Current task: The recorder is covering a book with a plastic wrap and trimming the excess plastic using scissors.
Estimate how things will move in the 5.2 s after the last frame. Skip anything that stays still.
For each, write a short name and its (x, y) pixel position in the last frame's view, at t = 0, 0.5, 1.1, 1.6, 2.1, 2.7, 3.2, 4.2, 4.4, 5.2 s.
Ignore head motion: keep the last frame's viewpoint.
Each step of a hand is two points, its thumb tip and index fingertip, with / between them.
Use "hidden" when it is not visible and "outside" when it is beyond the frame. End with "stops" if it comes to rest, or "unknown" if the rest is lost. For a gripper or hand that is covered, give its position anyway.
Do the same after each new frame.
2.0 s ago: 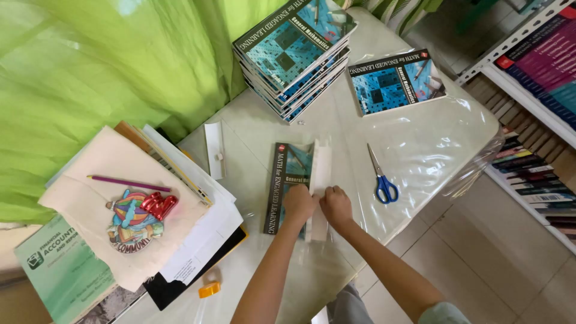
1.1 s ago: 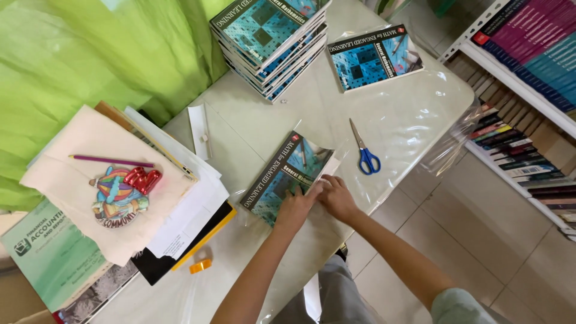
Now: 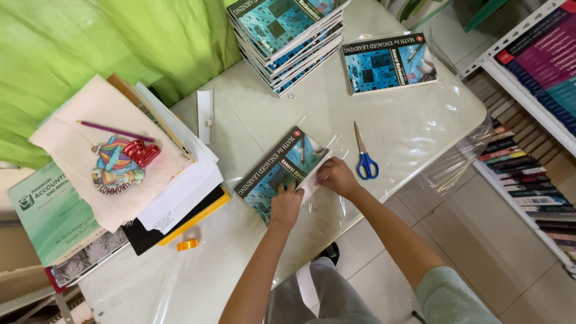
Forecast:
General Mathematics textbook: (283, 175) (282, 174) (286, 176) (286, 176) (287, 177) (286, 179) (285, 179) (280, 178) (283, 177) (296, 167)
clear plastic book wrap: (295, 180) (294, 179) (297, 181) (296, 182) (296, 183) (295, 187) (293, 186) (289, 185) (292, 184) (307, 173)
left hand: (295, 198)/(299, 193) (296, 197)/(298, 194) (298, 200)/(301, 195) (300, 202)/(311, 192) (303, 200)/(306, 193) (300, 201)/(305, 194) (298, 200)/(302, 194) (296, 200)/(300, 194) (298, 200)/(302, 195) (310, 187)/(317, 177)
right hand: (320, 185)/(318, 181) (325, 178)/(328, 165) (329, 171)/(340, 156) (333, 175)/(343, 159) (346, 195)/(355, 187) (335, 256)/(337, 254) (334, 259)/(335, 260) (355, 216)/(351, 219) (349, 207)/(352, 212) (330, 188)/(330, 183)

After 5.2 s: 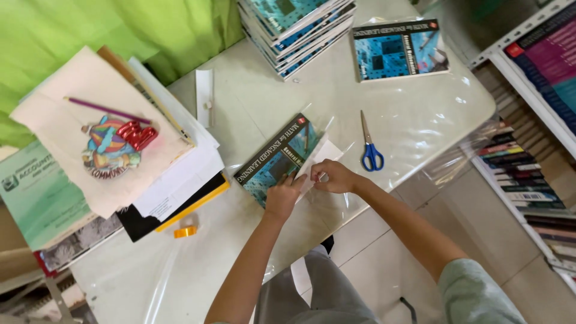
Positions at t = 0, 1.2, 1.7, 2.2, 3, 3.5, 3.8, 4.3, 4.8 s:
left hand: (296, 184)/(303, 174) (294, 181)/(301, 172) (292, 181)/(299, 174) (294, 185)/(301, 177) (315, 189)/(300, 179) (308, 186)/(303, 185) (308, 188)/(304, 184) (303, 189)/(301, 187) (301, 188)/(299, 188)

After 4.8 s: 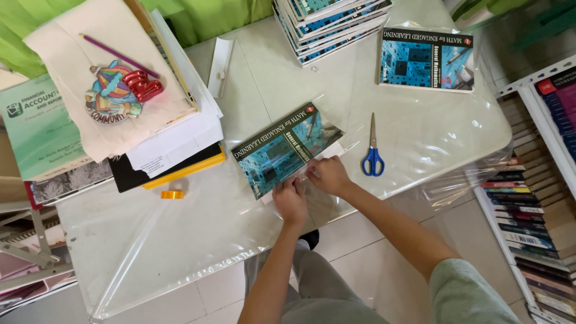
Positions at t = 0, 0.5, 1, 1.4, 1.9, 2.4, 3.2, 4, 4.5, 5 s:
left hand: (297, 180)/(295, 179) (298, 178)/(296, 179) (298, 179)/(296, 178) (297, 179)/(295, 176) (298, 177)/(294, 173) (295, 178)/(293, 178) (296, 184)/(301, 174) (285, 196)/(285, 190) (286, 183)/(290, 172) (285, 182)/(287, 175)
right hand: (308, 175)/(311, 171) (308, 173)/(311, 171) (309, 173)/(310, 173) (308, 173)/(310, 172) (309, 172)/(311, 173) (308, 171)/(314, 164) (315, 167)/(313, 165) (323, 178)/(307, 174) (307, 186)/(309, 179) (315, 186)/(314, 168)

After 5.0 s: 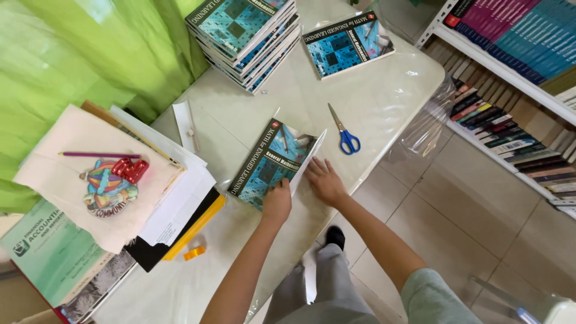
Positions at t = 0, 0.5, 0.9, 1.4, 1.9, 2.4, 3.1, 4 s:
General Mathematics textbook: (273, 166) (273, 163) (272, 166) (275, 167) (275, 165) (276, 164) (271, 163) (266, 133)
clear plastic book wrap: (283, 169) (282, 166) (281, 169) (284, 170) (284, 168) (285, 167) (280, 165) (266, 135)
left hand: (285, 191)/(284, 185) (288, 191)/(284, 185) (286, 193)/(285, 189) (282, 189)/(282, 187) (292, 190)/(291, 186) (294, 190)/(289, 186) (289, 184)/(283, 174) (262, 189)/(257, 175)
right hand: (311, 182)/(303, 168) (309, 166)/(317, 143) (307, 169)/(320, 140) (294, 207)/(289, 199) (303, 187)/(304, 174) (305, 174)/(310, 171) (295, 167)/(295, 167) (281, 147)/(271, 138)

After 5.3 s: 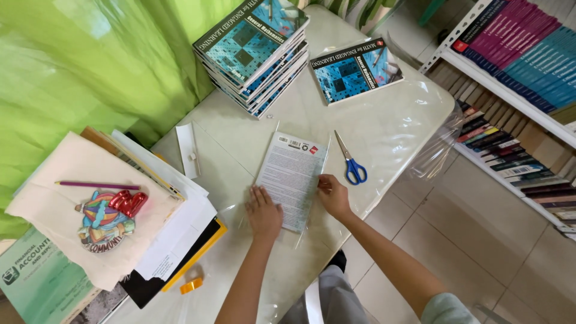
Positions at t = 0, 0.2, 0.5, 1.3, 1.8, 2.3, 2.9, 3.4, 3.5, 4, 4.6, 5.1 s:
clear plastic book wrap: (300, 183) (295, 179) (292, 181) (295, 179) (294, 179) (293, 179) (294, 181) (294, 180) (294, 180) (298, 179) (294, 177) (290, 177)
left hand: (279, 205)/(260, 187) (309, 202)/(285, 183) (310, 198)/(285, 182) (312, 202)/(288, 183) (303, 192)/(291, 169) (306, 191)/(305, 185) (305, 195)/(305, 189) (304, 200)/(305, 187) (306, 203)/(306, 188) (305, 200)/(314, 172) (304, 198)/(303, 187) (299, 198)/(304, 186)
right hand: (317, 189)/(320, 177) (315, 187)/(321, 179) (317, 185)/(323, 181) (317, 185)/(323, 180) (316, 186)/(323, 179) (316, 184)/(325, 182) (318, 188)/(327, 188) (320, 187)/(327, 188) (319, 187)/(327, 188) (320, 189)/(323, 184) (321, 185)/(318, 182) (312, 184)/(312, 176)

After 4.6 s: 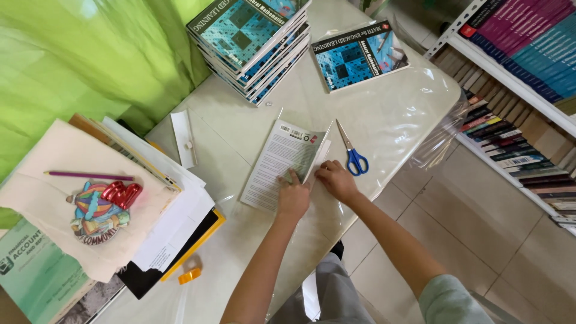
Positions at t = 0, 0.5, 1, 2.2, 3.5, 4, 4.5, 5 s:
General Mathematics textbook: (284, 167) (280, 167) (283, 166) (276, 172) (281, 184) (283, 186) (282, 195) (283, 196)
clear plastic book wrap: (293, 169) (289, 169) (292, 167) (285, 173) (289, 189) (291, 192) (291, 200) (292, 202)
left hand: (303, 191)/(303, 179) (298, 190)/(304, 178) (306, 186)/(311, 177) (285, 202)/(295, 190) (292, 219)/(292, 213) (291, 222)/(290, 215) (290, 229)/(288, 223) (291, 229)/(290, 225)
right hand: (321, 178)/(318, 174) (312, 176)/(312, 168) (316, 173)/(321, 161) (308, 185)/(315, 177) (310, 204)/(315, 193) (318, 207)/(318, 195) (344, 228)/(350, 225) (321, 248)/(318, 245)

